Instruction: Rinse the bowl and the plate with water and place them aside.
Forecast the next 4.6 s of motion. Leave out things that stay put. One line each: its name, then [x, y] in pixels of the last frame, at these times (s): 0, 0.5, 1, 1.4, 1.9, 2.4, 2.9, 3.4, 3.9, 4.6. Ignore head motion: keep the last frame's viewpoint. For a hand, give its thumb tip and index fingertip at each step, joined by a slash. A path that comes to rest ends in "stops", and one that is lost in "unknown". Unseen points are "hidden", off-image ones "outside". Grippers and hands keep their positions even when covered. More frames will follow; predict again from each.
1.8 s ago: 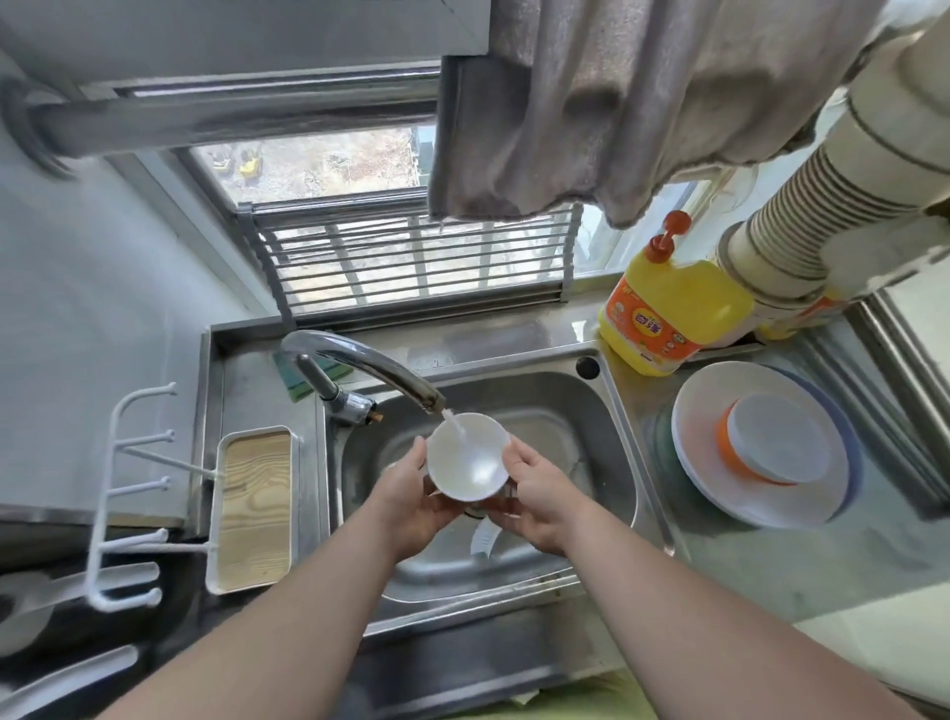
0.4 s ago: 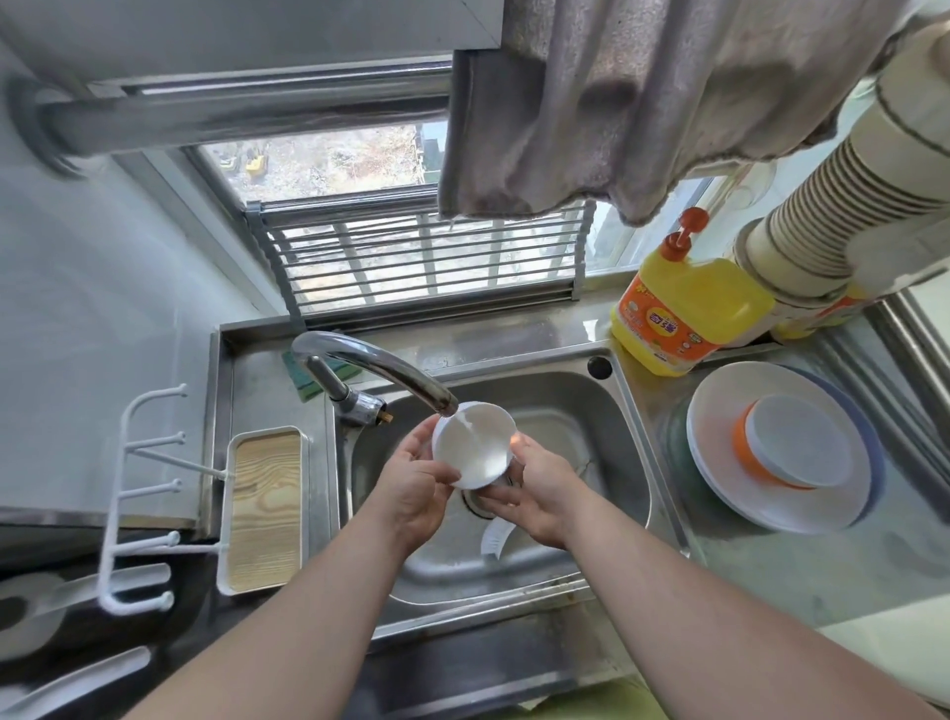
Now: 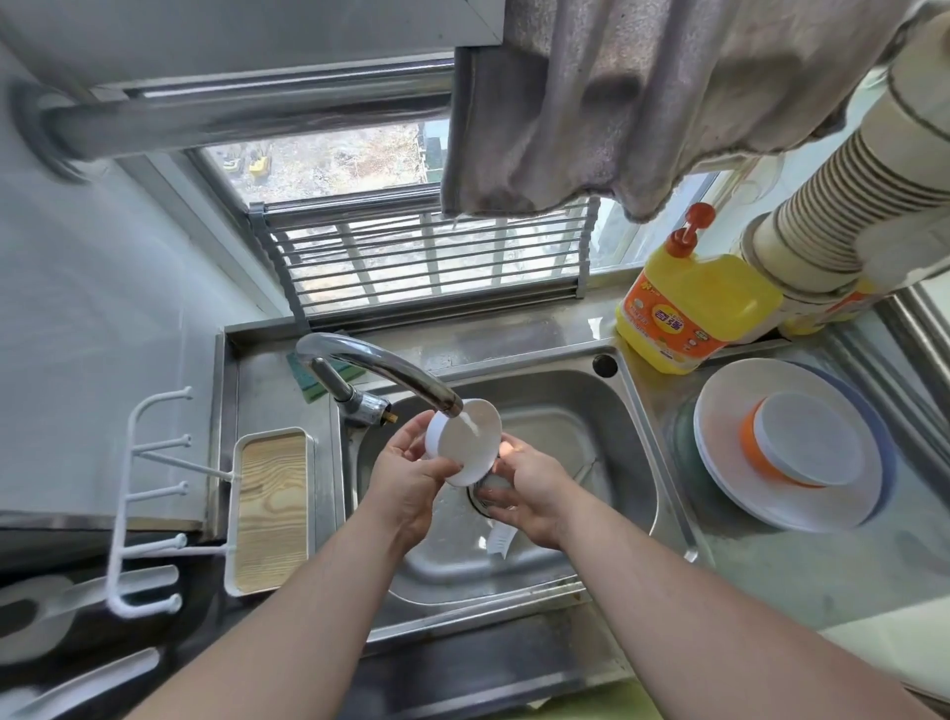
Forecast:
small white bowl: [463, 441] [477, 447] [484, 457] [547, 478] [607, 543] [613, 540] [479, 433] [493, 452] [602, 517] [608, 567]
left hand: [460, 474]/[442, 422] [444, 435]/[459, 437] [442, 444]/[471, 452] [450, 450]/[477, 456] [432, 481]/[454, 489] [430, 483]/[452, 491] [422, 466]/[449, 472] [417, 466]/[445, 472] [413, 477]/[438, 484] [438, 483]/[462, 491]
right hand: [496, 451]/[482, 434] [514, 442]/[495, 445] [510, 464]/[503, 444] [574, 479]/[570, 449] [620, 538]/[619, 492] [614, 544]/[615, 494] [512, 441]/[498, 426] [527, 453]/[511, 443] [629, 501]/[607, 485] [611, 548]/[609, 512]

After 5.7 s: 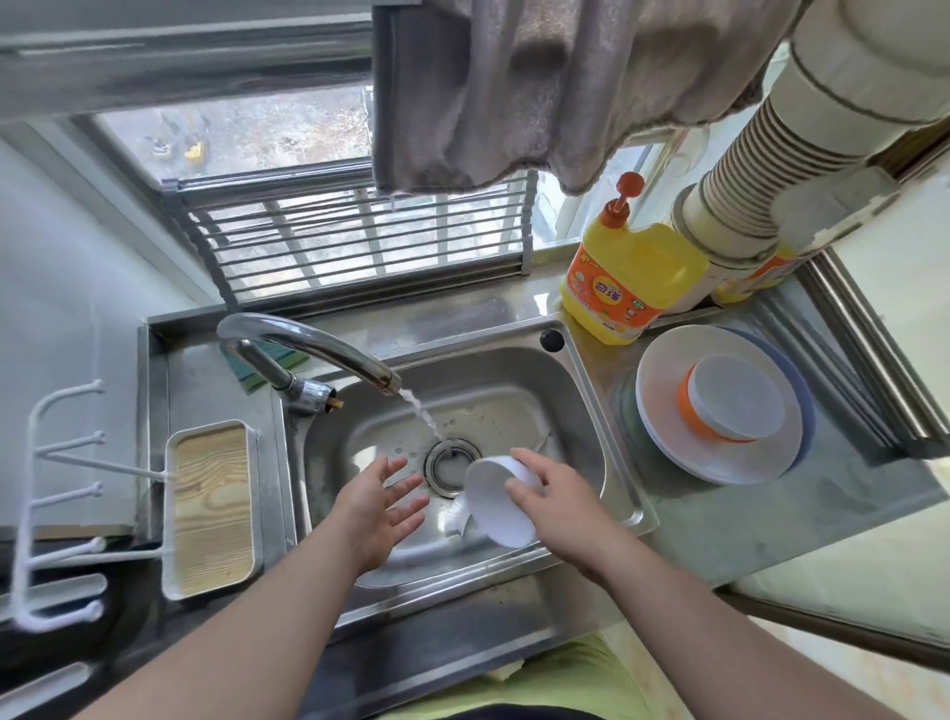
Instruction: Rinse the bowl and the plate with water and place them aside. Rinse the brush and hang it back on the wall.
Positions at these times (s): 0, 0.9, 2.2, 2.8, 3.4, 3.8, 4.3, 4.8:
small white bowl: [502, 500] [430, 422] [480, 451] [639, 385] [735, 381] [747, 394] stops
white dish brush: [459, 518] [459, 518] [459, 518] [459, 518] [459, 518] [495, 485] [451, 463] [395, 417]
left hand: [383, 457]/[411, 463] [439, 425]/[463, 431] [453, 420]/[479, 435] [625, 344]/[634, 345] [552, 432]/[562, 424] [462, 532]/[451, 507] [403, 466]/[398, 459] [395, 427]/[407, 428]
right hand: [510, 477]/[514, 446] [453, 398]/[453, 360] [515, 472]/[482, 413] [702, 379]/[692, 356] [756, 367]/[742, 347] [539, 477]/[524, 470] [482, 464]/[480, 468] [421, 415]/[422, 425]

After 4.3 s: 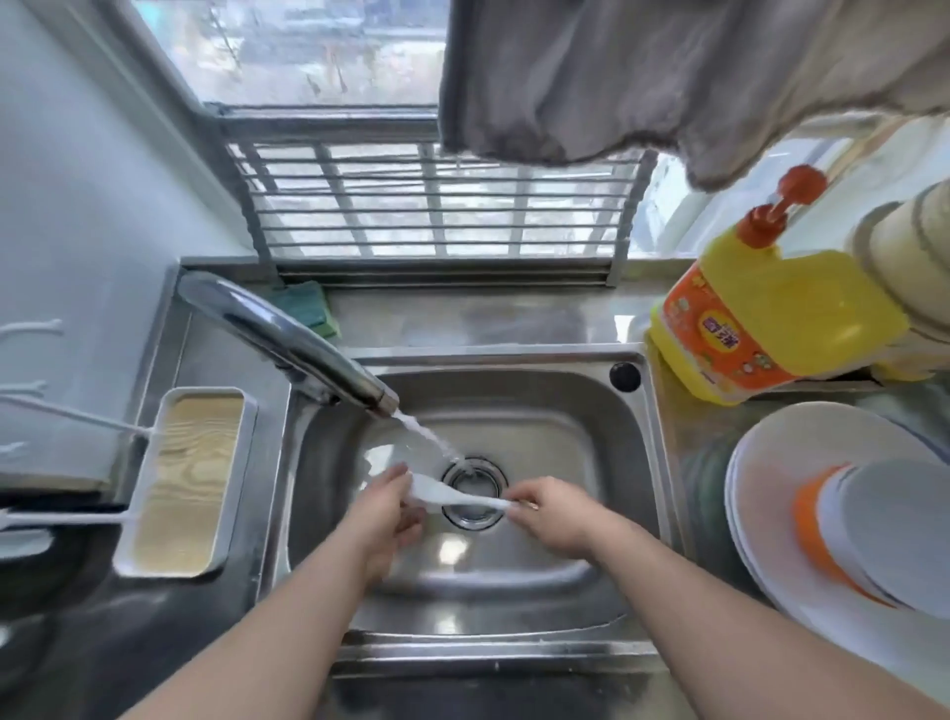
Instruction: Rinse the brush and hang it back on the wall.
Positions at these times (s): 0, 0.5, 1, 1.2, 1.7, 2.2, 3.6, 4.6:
white dish brush: [463, 499] [400, 437] [421, 440] [471, 474] [512, 523] [427, 482] [385, 479] [634, 560]
left hand: [412, 482]/[410, 470] [404, 441]/[420, 445] [443, 450]/[454, 441] [463, 480]/[468, 449] [443, 440]/[459, 438] [357, 432]/[373, 438] [297, 479]/[302, 474] [487, 566]/[498, 530]
right hand: [502, 507]/[500, 509] [437, 435]/[434, 450] [465, 461]/[455, 484] [528, 509]/[504, 531] [567, 566]/[551, 583] [511, 465]/[515, 463] [466, 425]/[467, 438] [660, 504]/[649, 512]

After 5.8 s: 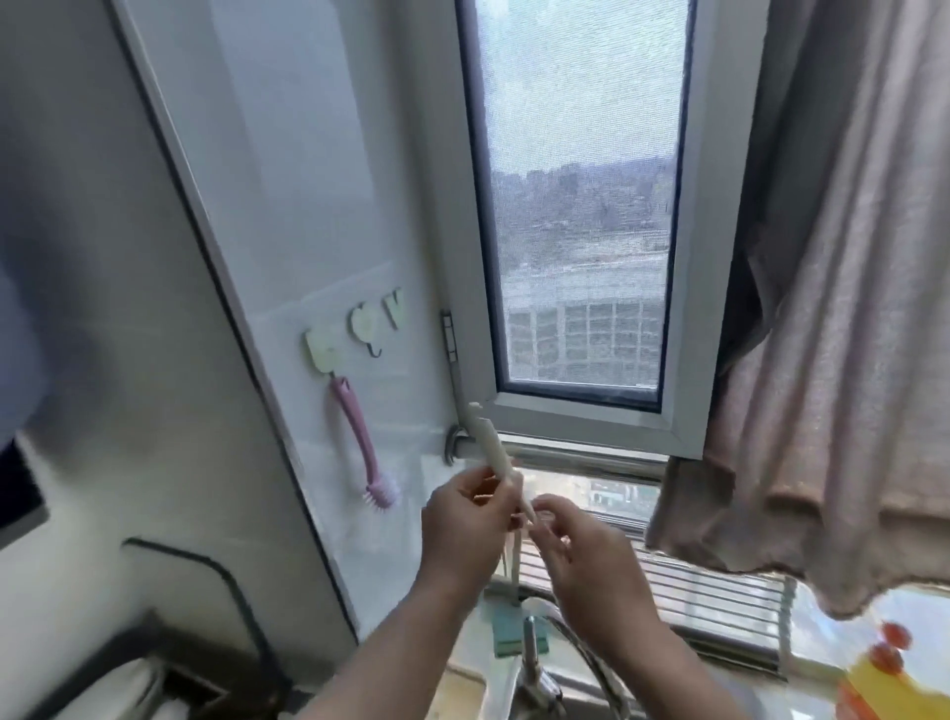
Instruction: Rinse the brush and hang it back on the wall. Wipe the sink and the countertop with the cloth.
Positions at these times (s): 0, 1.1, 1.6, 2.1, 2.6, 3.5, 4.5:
white dish brush: [508, 471] [417, 423] hidden hidden hidden hidden hidden
yellow detergent jug with pump: [895, 692] [895, 692] [895, 692] [861, 710] outside outside outside
left hand: [514, 475]/[521, 479] [487, 584]/[498, 566] outside outside/[810, 678] outside outside outside
right hand: [528, 522]/[524, 509] [481, 479]/[481, 467] outside [881, 707]/outside outside outside outside

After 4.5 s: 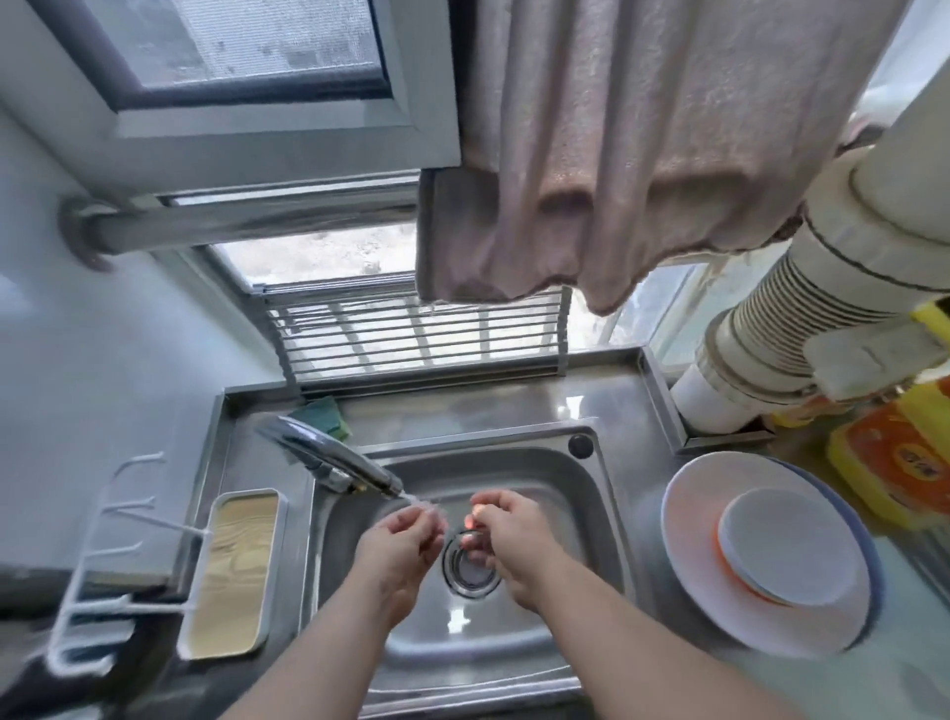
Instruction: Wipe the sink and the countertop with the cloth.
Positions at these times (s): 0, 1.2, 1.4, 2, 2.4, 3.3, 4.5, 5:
small white bowl: [788, 546] [788, 546] [788, 546] [788, 546] [788, 546] [771, 539] [949, 623] [924, 610]
stack of plates with orange bowl: [766, 554] [766, 554] [766, 554] [766, 554] [766, 554] [754, 552] [878, 630] [840, 614]
left hand: [436, 514]/[436, 515] [451, 504]/[435, 521] [448, 510]/[454, 520] [477, 610]/[495, 568] [532, 579]/[543, 560] [679, 476]/[710, 515] [830, 531]/[828, 561] [805, 554]/[807, 563]
right hand: [477, 519]/[469, 508] [469, 506]/[463, 507] [480, 506]/[474, 509] [536, 567]/[536, 555] [574, 557]/[585, 503] [875, 570]/[857, 549] outside outside

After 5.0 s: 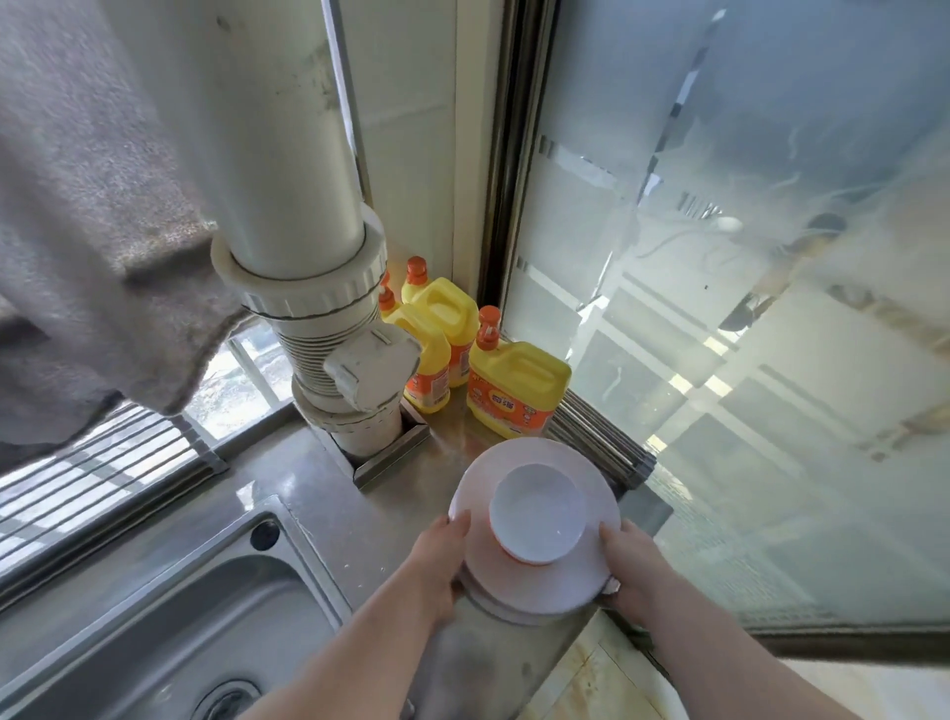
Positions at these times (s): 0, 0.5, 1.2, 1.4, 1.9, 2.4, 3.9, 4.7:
small white bowl: [537, 512] [518, 530] [539, 495] [539, 495] hidden hidden hidden hidden
stack of plates with orange bowl: [534, 531] [524, 537] [540, 498] [540, 498] [540, 498] hidden hidden hidden
left hand: [464, 517]/[474, 521] [455, 558]/[465, 555] [442, 558]/[441, 545] [279, 620]/[283, 631] outside outside outside unknown
right hand: [604, 522]/[594, 514] [570, 573]/[576, 541] [610, 604]/[601, 598] [497, 650]/[492, 655] outside outside outside unknown

